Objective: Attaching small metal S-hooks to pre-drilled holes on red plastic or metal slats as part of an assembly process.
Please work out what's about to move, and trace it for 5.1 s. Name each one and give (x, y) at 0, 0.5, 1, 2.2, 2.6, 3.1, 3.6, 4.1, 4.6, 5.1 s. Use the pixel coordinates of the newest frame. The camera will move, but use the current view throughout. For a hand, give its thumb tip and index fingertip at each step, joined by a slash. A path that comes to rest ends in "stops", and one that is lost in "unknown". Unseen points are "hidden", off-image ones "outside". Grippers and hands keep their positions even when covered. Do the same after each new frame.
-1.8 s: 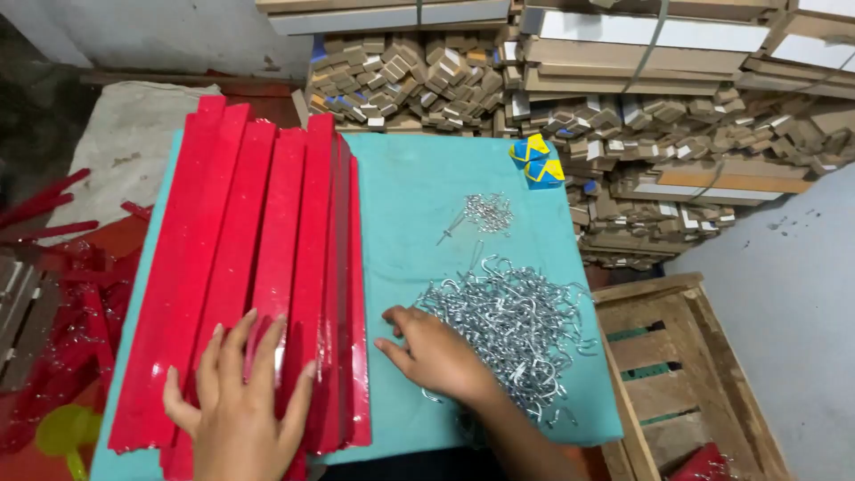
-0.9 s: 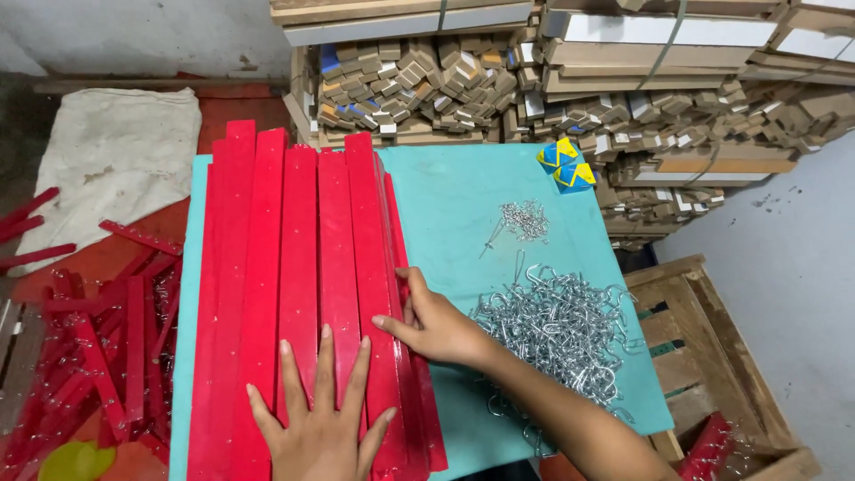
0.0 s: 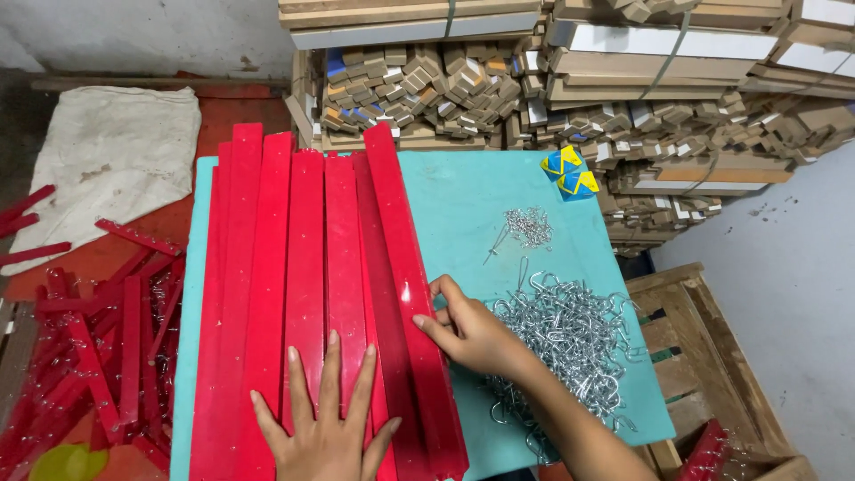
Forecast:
long red slat: (412, 287) (465, 267) (499, 265) (453, 285) (456, 284) (452, 283) (449, 283) (455, 282) stops
small metal screw eye: hidden hidden hidden hidden hidden hidden (518, 224) (462, 201) (447, 186) (444, 186)
left hand: (403, 420)/(369, 348) (426, 438)/(405, 363) (506, 458)/(456, 382) (437, 397)/(454, 352) (445, 396)/(469, 363) unknown
right hand: (417, 321)/(431, 311) (467, 318)/(467, 304) (502, 315)/(495, 299) (529, 238)/(532, 225) (522, 232)/(525, 233) (527, 235)/(520, 230) (524, 227)/(517, 231) (468, 191)/(460, 192) (457, 188)/(450, 188) (446, 193)/(450, 194)

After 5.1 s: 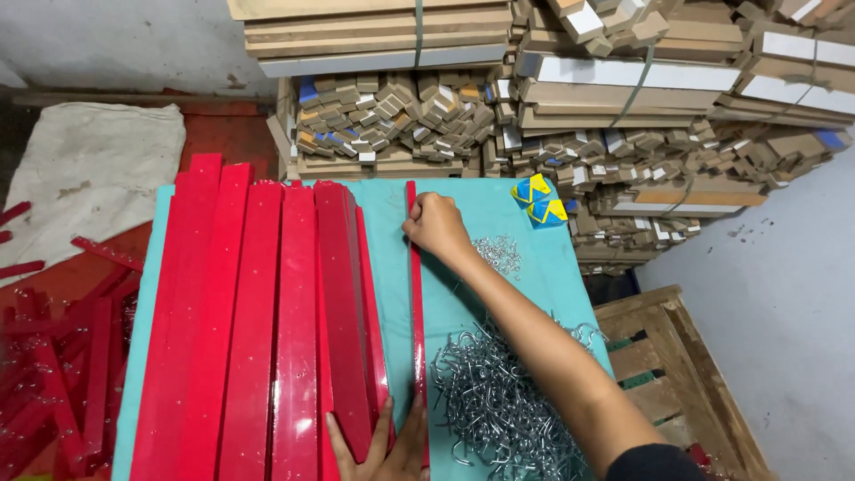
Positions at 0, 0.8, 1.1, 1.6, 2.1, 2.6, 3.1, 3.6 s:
left hand: (436, 449)/(431, 409) (432, 442)/(428, 403) (417, 428)/(430, 405) (420, 438)/(430, 408) (430, 446)/(428, 410) stops

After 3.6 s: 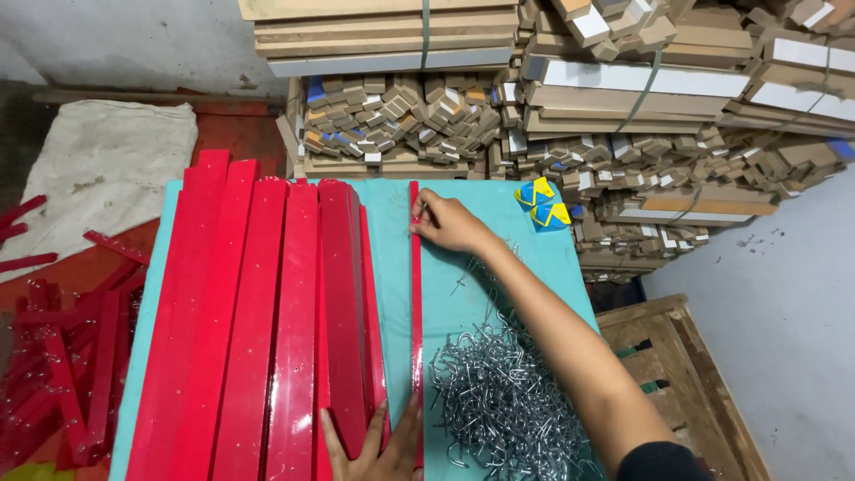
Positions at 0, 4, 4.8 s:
left hand: (428, 450)/(425, 409) (448, 459)/(417, 407) (408, 428)/(426, 396)
right hand: (412, 224)/(418, 219) (414, 227)/(414, 230) (481, 242)/(485, 251)

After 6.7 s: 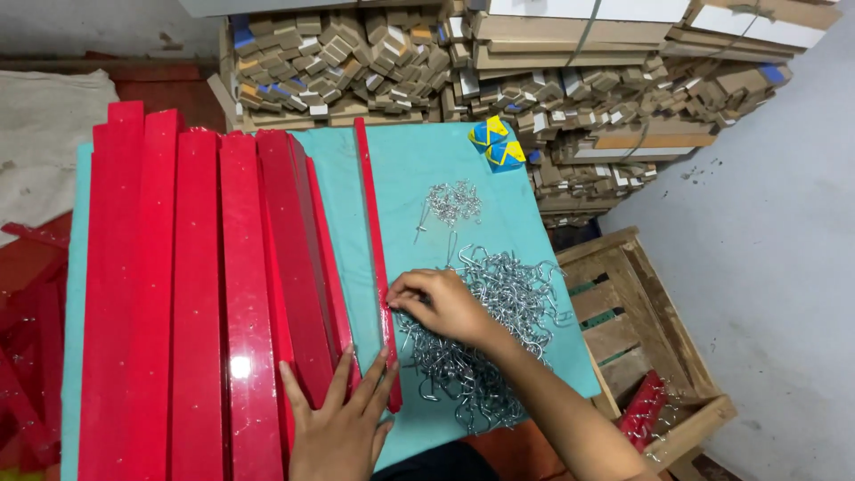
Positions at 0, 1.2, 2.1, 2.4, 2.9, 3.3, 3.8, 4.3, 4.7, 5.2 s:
small metal screw eye: (387, 305) (381, 338) (378, 344) hidden hidden hidden hidden hidden hidden hidden
left hand: (397, 425)/(398, 363) (389, 422)/(389, 367) (386, 427)/(390, 370) (386, 429)/(389, 366) (385, 430)/(389, 365) (306, 387)/(357, 359) (383, 409)/(384, 381) (324, 422)/(384, 370) (386, 421)/(384, 368) (389, 422)/(385, 370)
right hand: (391, 303)/(385, 301) (382, 336)/(393, 344) (379, 339)/(393, 348) (379, 348)/(388, 345) (382, 350)/(387, 337) (375, 352)/(386, 352) (377, 348)/(386, 349) (386, 340)/(389, 346) (386, 336)/(381, 342) (374, 352)/(382, 346)

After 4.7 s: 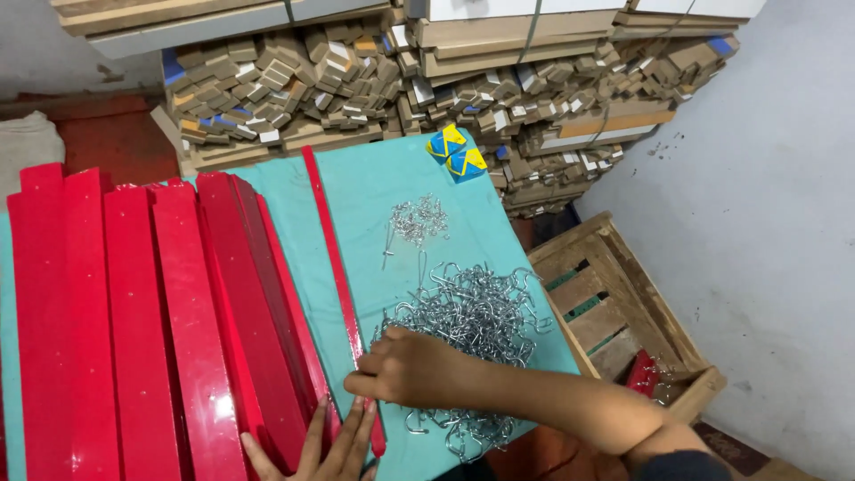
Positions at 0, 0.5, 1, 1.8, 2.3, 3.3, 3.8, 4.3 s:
long red slat: (343, 294) (343, 296) (345, 296) (344, 311) (353, 310) (343, 288) (333, 293) (329, 293)
metal hook: hidden hidden hidden hidden hidden (372, 229) (331, 193) (329, 216)
left hand: (382, 457)/(373, 403) (385, 459)/(373, 407) (385, 458)/(374, 406) (349, 460)/(347, 388) (361, 274)/(347, 256) (342, 264)/(341, 235) (338, 268)/(331, 234) (338, 295)/(327, 239)
right hand: (370, 371)/(365, 379) (361, 387)/(368, 380) (361, 389)/(374, 377) (442, 378)/(431, 335) (435, 351)/(425, 316) (383, 234)/(376, 214) (333, 187)/(325, 167) (329, 224)/(326, 206)

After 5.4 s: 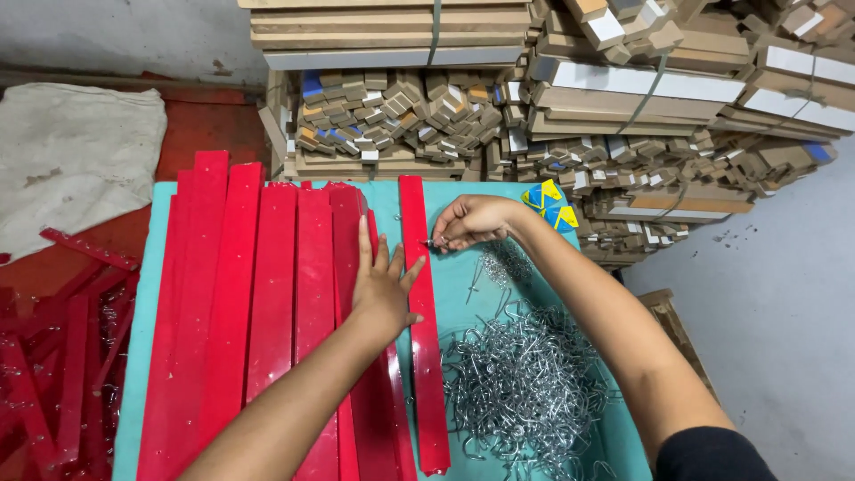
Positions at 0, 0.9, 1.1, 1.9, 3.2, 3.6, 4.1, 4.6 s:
metal hook: hidden hidden hidden (513, 293) (434, 295) (435, 295) (425, 296) (422, 296)
left hand: (423, 318)/(423, 262) (424, 318)/(422, 263) (424, 317)/(423, 262) (423, 318)/(421, 262) (400, 315)/(413, 284) (401, 315)/(411, 285) (401, 315)/(411, 286) (413, 313)/(417, 278)
right hand: (442, 243)/(435, 243) (429, 232)/(424, 234) (429, 213)/(431, 222) (516, 289)/(521, 285) (441, 288)/(436, 286) (438, 295)/(433, 292) (431, 307)/(431, 293) (484, 324)/(482, 318)

